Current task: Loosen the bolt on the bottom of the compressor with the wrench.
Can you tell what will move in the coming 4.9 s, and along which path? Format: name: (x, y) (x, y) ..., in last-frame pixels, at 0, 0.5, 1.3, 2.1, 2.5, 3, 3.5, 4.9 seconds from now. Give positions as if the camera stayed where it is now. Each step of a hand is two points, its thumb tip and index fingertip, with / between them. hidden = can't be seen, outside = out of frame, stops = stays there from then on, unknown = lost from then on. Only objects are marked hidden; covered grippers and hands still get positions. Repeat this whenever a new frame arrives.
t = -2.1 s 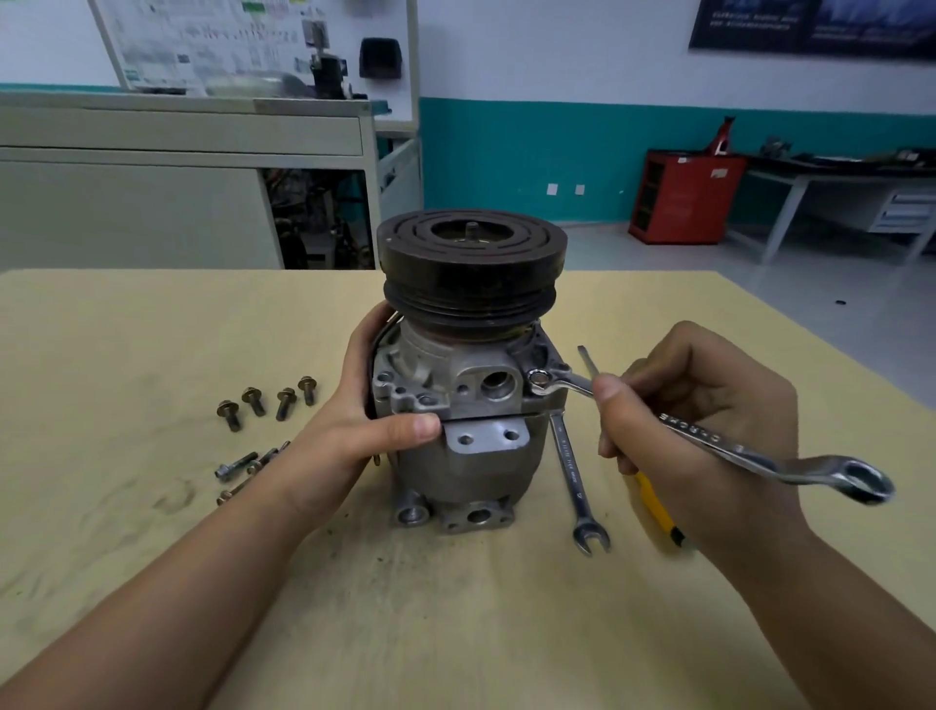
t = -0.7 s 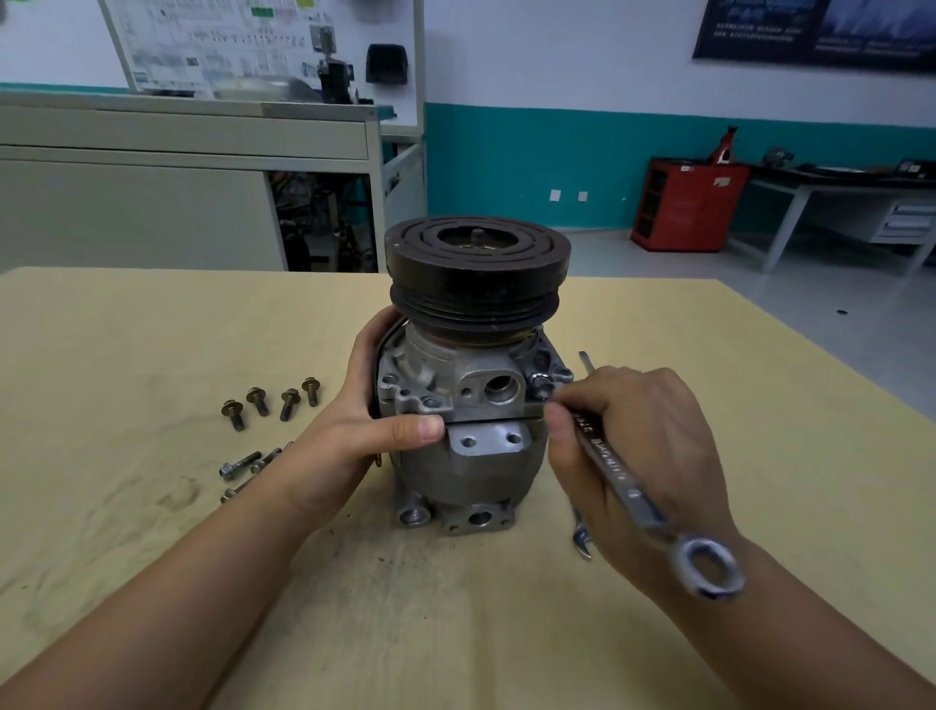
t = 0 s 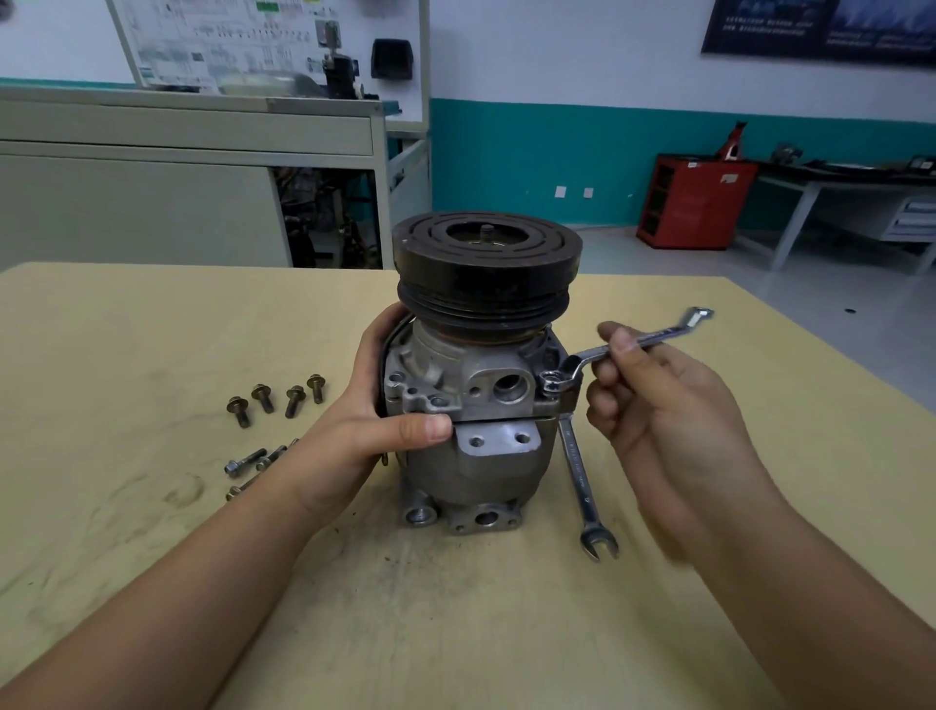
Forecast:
silver offset ring wrench: (626, 344) (724, 377) (585, 488) (621, 348) (726, 413) (604, 471) (713, 398) (610, 485)
right hand: (608, 334)/(591, 336) (631, 344)/(637, 356) (526, 433)/(557, 403) (630, 323)/(608, 343) (642, 355)/(626, 356) (529, 413)/(567, 432) (686, 361)/(609, 371) (548, 433)/(562, 405)

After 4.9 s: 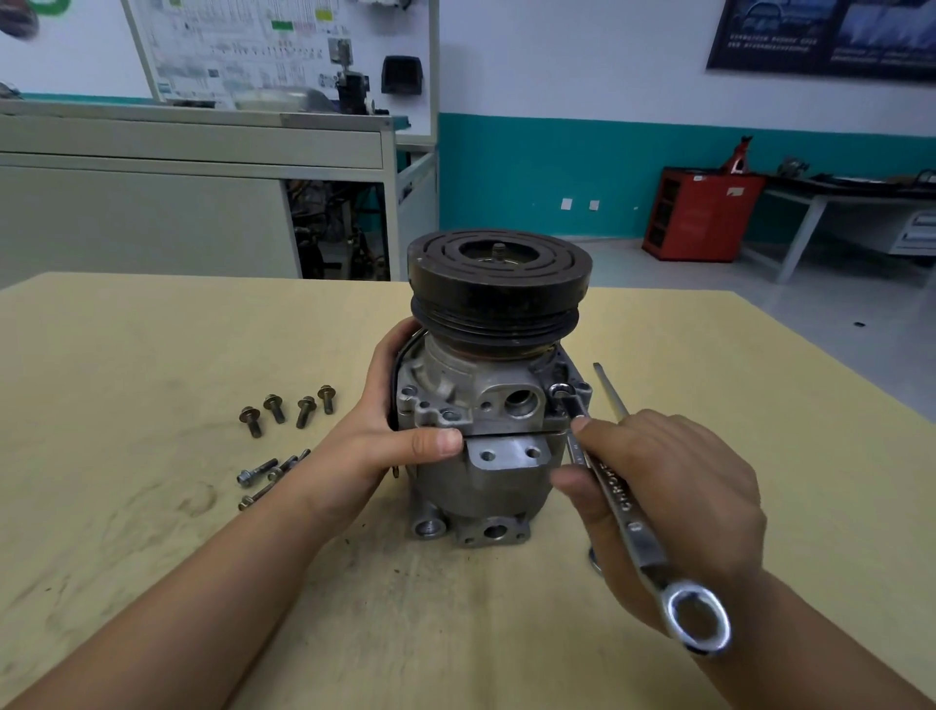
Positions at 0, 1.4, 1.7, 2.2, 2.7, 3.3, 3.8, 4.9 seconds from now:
silver offset ring wrench: (622, 501) (588, 503) (717, 450) (663, 367) (705, 465) (719, 412) (703, 350) (659, 366)
left hand: (460, 453)/(441, 317) (473, 460)/(441, 319) (471, 474)/(444, 321) (470, 463)/(444, 319) (472, 458)/(443, 319) (457, 454)/(438, 319) (459, 455)/(438, 318) (475, 466)/(443, 320)
right hand: (561, 449)/(573, 420) (544, 432)/(558, 432) (660, 417)/(591, 391) (668, 348)/(620, 337) (634, 398)/(617, 397) (680, 362)/(669, 371) (703, 321)/(684, 333) (655, 342)/(656, 336)

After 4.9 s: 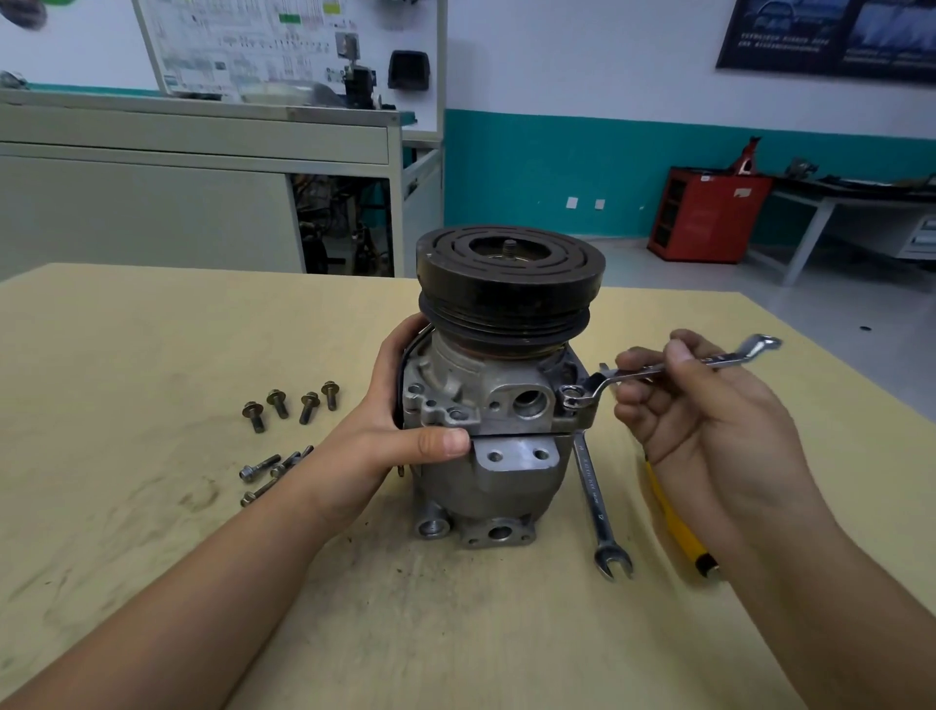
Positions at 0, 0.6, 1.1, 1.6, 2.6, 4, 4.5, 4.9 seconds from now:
silver offset ring wrench: (670, 367) (739, 451) (651, 503) (662, 358) (739, 431) (725, 392) (618, 347) (747, 377)
left hand: (481, 467)/(449, 317) (480, 463)/(448, 315) (465, 455)/(445, 315) (478, 467)/(446, 316) (475, 463)/(448, 315) (476, 466)/(446, 315) (463, 454)/(442, 311) (476, 463)/(446, 313)
right hand: (665, 343)/(668, 337) (668, 388)/(657, 385) (581, 450)/(588, 444) (685, 314)/(657, 323) (764, 391)/(696, 387) (777, 351)/(748, 355) (636, 304)/(610, 311) (793, 331)/(745, 349)

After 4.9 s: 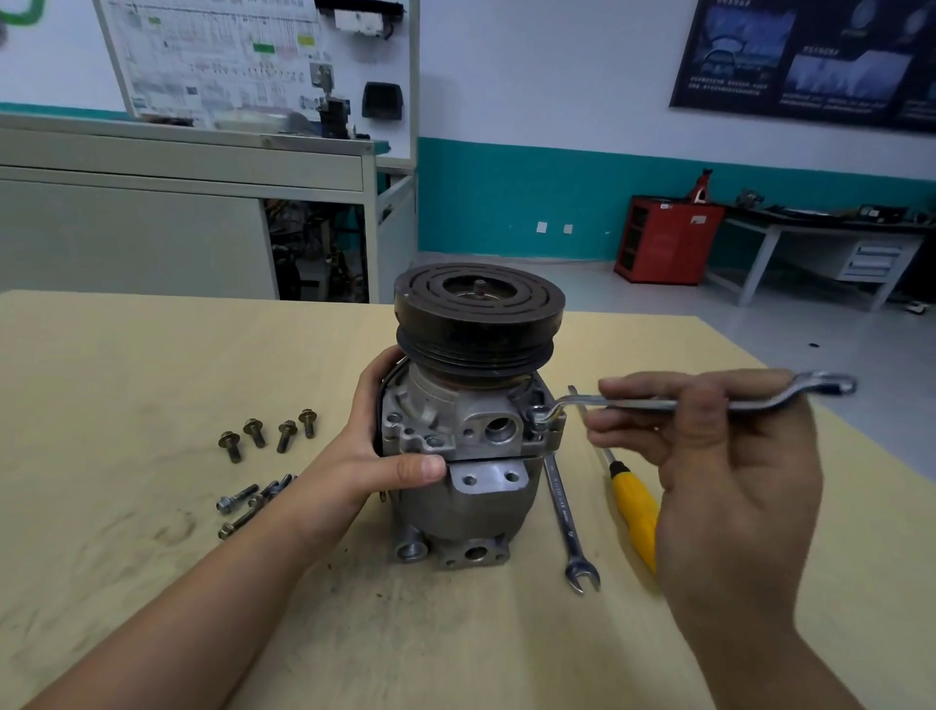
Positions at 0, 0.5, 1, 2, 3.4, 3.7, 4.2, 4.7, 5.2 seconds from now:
silver offset ring wrench: (683, 405) (676, 451) (652, 408) (674, 413) (658, 353) (668, 452) (648, 391) (583, 367) (672, 442)
right hand: (716, 367)/(682, 381) (718, 426)/(695, 438) (687, 378)/(663, 395) (712, 385)/(680, 396) (709, 309)/(667, 331) (715, 425)/(674, 429) (686, 361)/(672, 371) (592, 313)/(581, 324) (725, 406)/(692, 424)

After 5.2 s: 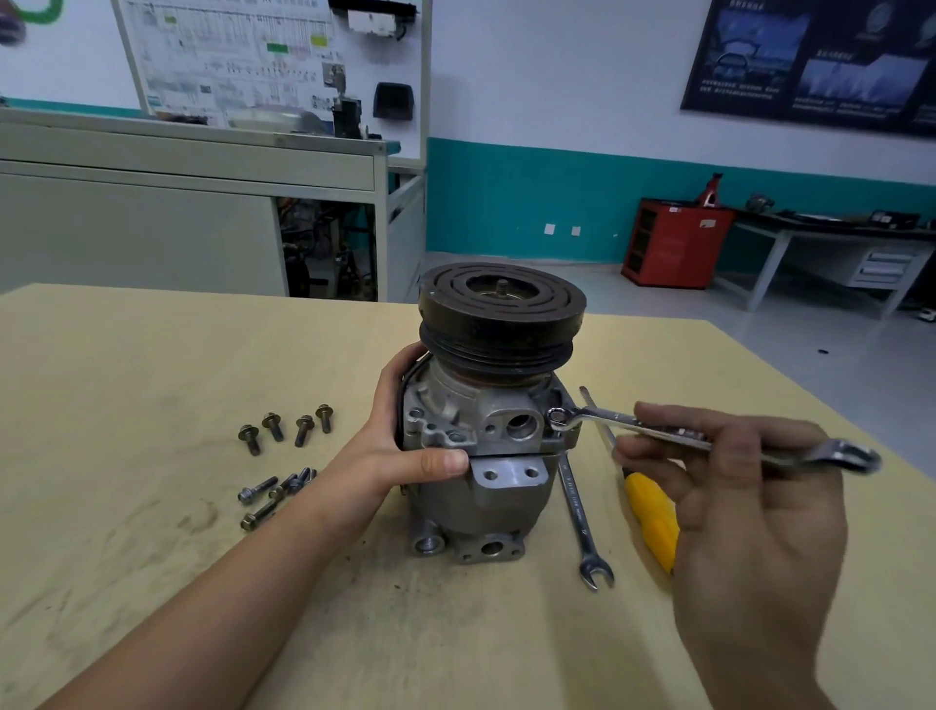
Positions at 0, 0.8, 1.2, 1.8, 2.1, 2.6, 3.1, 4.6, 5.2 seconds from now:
silver offset ring wrench: (695, 441) (587, 379) (660, 362) (697, 449) (643, 390) (592, 378) (690, 403) (581, 517) (647, 483)
right hand: (749, 406)/(714, 424) (586, 342)/(587, 348) (696, 326)/(675, 328) (749, 425)/(717, 448) (680, 352)/(650, 347) (597, 331)/(586, 332) (753, 358)/(717, 372) (547, 487)/(528, 472) (612, 469)/(581, 470)

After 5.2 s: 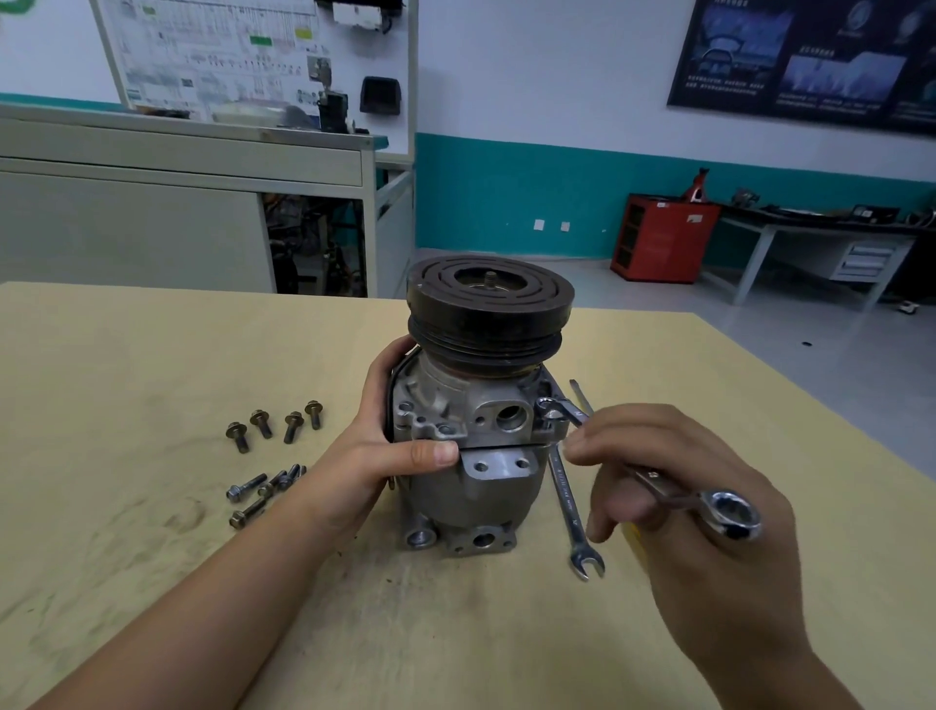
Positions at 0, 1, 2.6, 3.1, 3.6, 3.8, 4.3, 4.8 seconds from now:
silver offset ring wrench: (636, 468) (573, 365) (638, 499) (618, 495) (597, 491) (608, 494) (640, 385) (614, 365)
right hand: (602, 455)/(571, 457) (564, 334)/(544, 338) (539, 398)/(554, 429) unknown

